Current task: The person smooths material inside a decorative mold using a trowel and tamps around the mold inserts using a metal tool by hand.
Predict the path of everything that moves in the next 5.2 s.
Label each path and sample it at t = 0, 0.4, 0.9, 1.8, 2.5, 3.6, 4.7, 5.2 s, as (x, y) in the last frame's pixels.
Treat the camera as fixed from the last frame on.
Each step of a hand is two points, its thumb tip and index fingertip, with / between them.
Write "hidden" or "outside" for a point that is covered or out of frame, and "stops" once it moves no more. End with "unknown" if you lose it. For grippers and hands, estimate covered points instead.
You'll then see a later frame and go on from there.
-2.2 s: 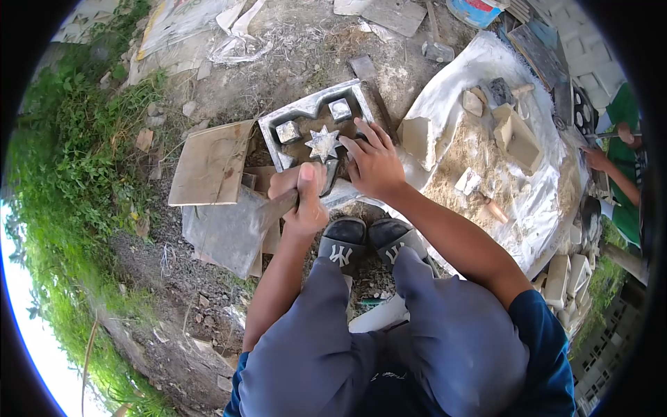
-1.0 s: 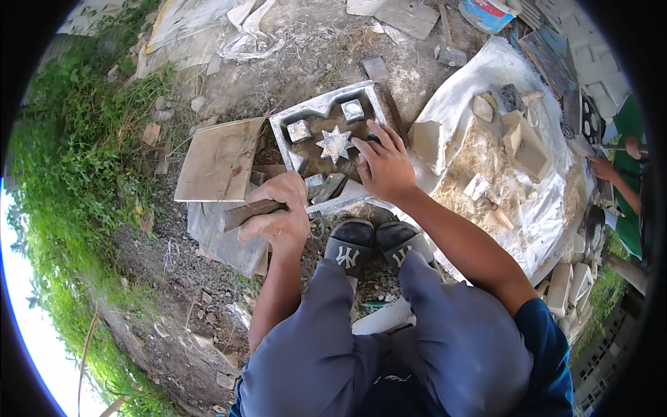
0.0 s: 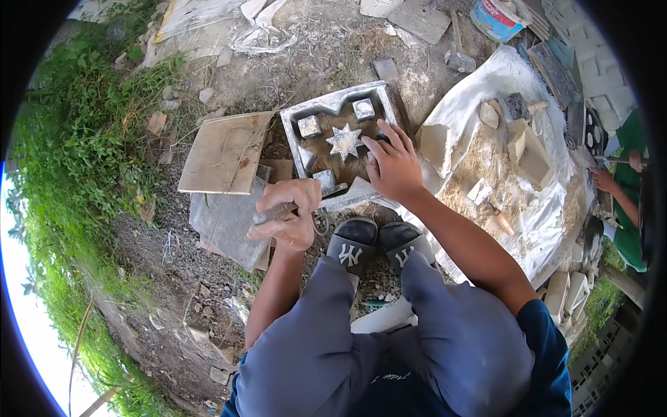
metal tamping tool with flat head: (295, 204) (300, 220) (309, 205) (321, 196) (321, 183) (310, 197) (308, 170) (307, 172)
left hand: (240, 245)/(298, 214) (239, 282)/(296, 235) (220, 257)/(300, 219) (258, 268)/(322, 202) (279, 221)/(319, 181) (241, 269)/(303, 208) (250, 211)/(302, 166) (260, 188)/(297, 166)

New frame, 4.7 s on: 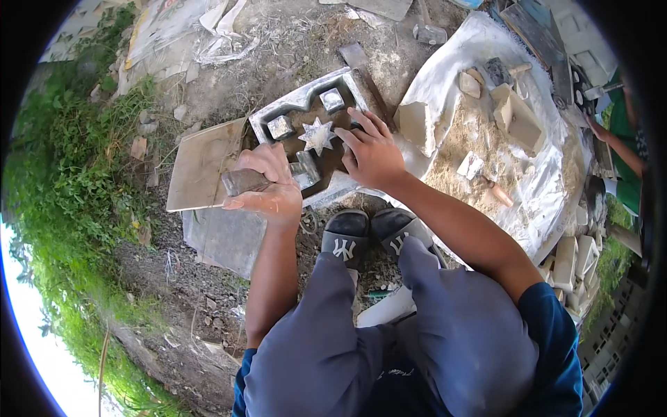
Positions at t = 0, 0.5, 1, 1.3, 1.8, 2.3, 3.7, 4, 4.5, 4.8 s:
metal tamping tool with flat head: (270, 176) (265, 180) (264, 185) (266, 194) (268, 193) (273, 187) (270, 182) (268, 178) (269, 174) (271, 183)
left hand: (217, 229)/(266, 173) (218, 206)/(258, 175) (217, 160)/(243, 186) (233, 174)/(259, 198) (226, 167)/(243, 184) (240, 149)/(261, 173) (243, 154)/(260, 187) (237, 142)/(256, 174) (238, 139)/(256, 175) (243, 148)/(250, 167)

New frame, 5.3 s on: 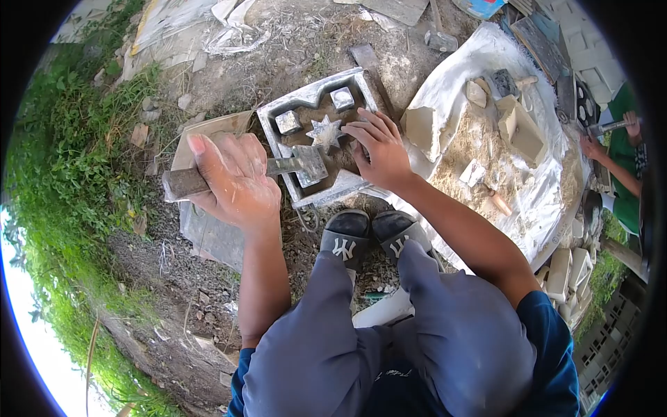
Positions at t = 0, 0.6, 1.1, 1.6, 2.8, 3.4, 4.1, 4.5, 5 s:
metal tamping tool with flat head: (248, 172) (254, 117) (257, 66) (265, 126) (267, 146) (279, 165) (269, 139) (265, 145) (274, 147)
left hand: (209, 149)/(214, 148) (170, 176)/(217, 108) (238, 156)/(263, 144) (251, 176)/(263, 149) (252, 184)/(262, 153) (255, 184)/(265, 155) (254, 183)/(263, 154) (255, 183)/(265, 154) (257, 184)/(268, 158)
right hand: (360, 145)/(346, 127) (308, 139)/(294, 128) (228, 51)/(272, 82) (237, 132)/(270, 146) (241, 166)/(251, 172) (253, 181)/(267, 186) (245, 158)/(258, 165) (239, 161)/(244, 174) (236, 167)/(253, 168)

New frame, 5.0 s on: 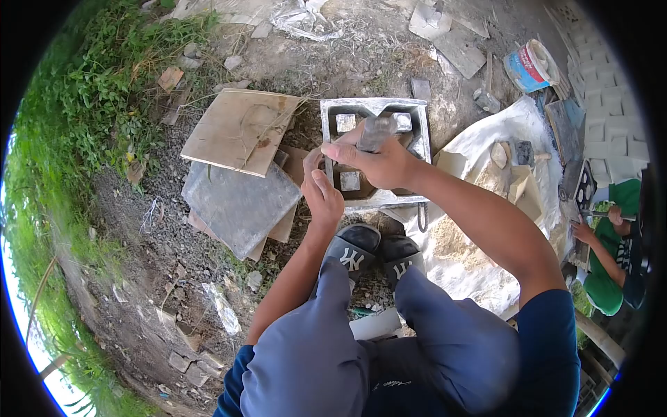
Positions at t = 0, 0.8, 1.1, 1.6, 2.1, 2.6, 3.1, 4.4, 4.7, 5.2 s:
metal tamping tool with flat head: (366, 145) (393, 111) (386, 108) (361, 130) (358, 134) (364, 129) (360, 127) (400, 103) (378, 99) (341, 97)
right hand: (325, 148)/(329, 156) (421, 96)/(384, 114) (390, 84)/(375, 109) (337, 113)/(345, 129) (319, 135)/(334, 149) (328, 114)/(347, 140) (321, 118)/(333, 135) (401, 55)/(397, 100) (364, 61)/(375, 99) (308, 74)/(330, 99)

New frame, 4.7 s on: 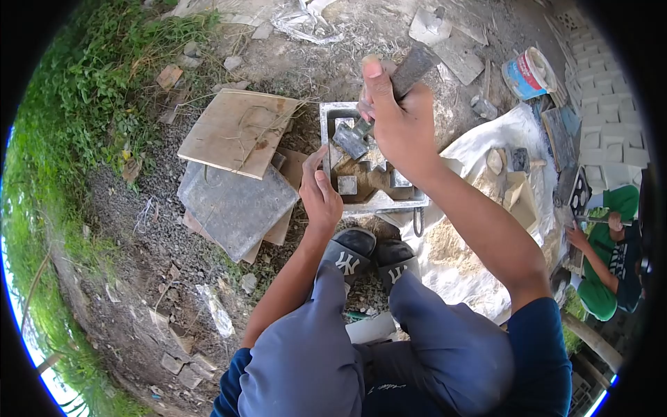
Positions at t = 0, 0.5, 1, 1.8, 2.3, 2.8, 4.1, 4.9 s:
metal tamping tool with flat head: (381, 104) (344, 101) (328, 118) (336, 112) (335, 112) (368, 102) (377, 113) (373, 110)
left hand: (319, 170)/(324, 151) (323, 170)/(323, 150) (348, 167)/(318, 145) stops
right hand: (369, 66)/(377, 104) (312, 77)/(333, 103) (302, 99)/(320, 115) (308, 100)/(310, 108) (308, 103)/(315, 115) (341, 73)/(355, 106) (379, 84)/(389, 116) (364, 69)/(384, 107)

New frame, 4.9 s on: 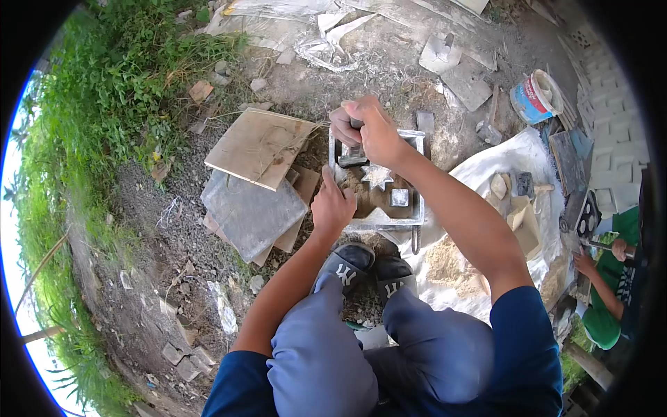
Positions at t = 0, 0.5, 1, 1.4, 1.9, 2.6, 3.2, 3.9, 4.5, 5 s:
right hand: (345, 103)/(366, 134) (355, 105)/(374, 138) (356, 96)/(373, 127) (341, 80)/(360, 110) (336, 96)/(357, 122) (340, 102)/(355, 131) (335, 117)/(351, 144) (342, 100)/(361, 132) (340, 103)/(353, 125) (344, 108)/(360, 141)

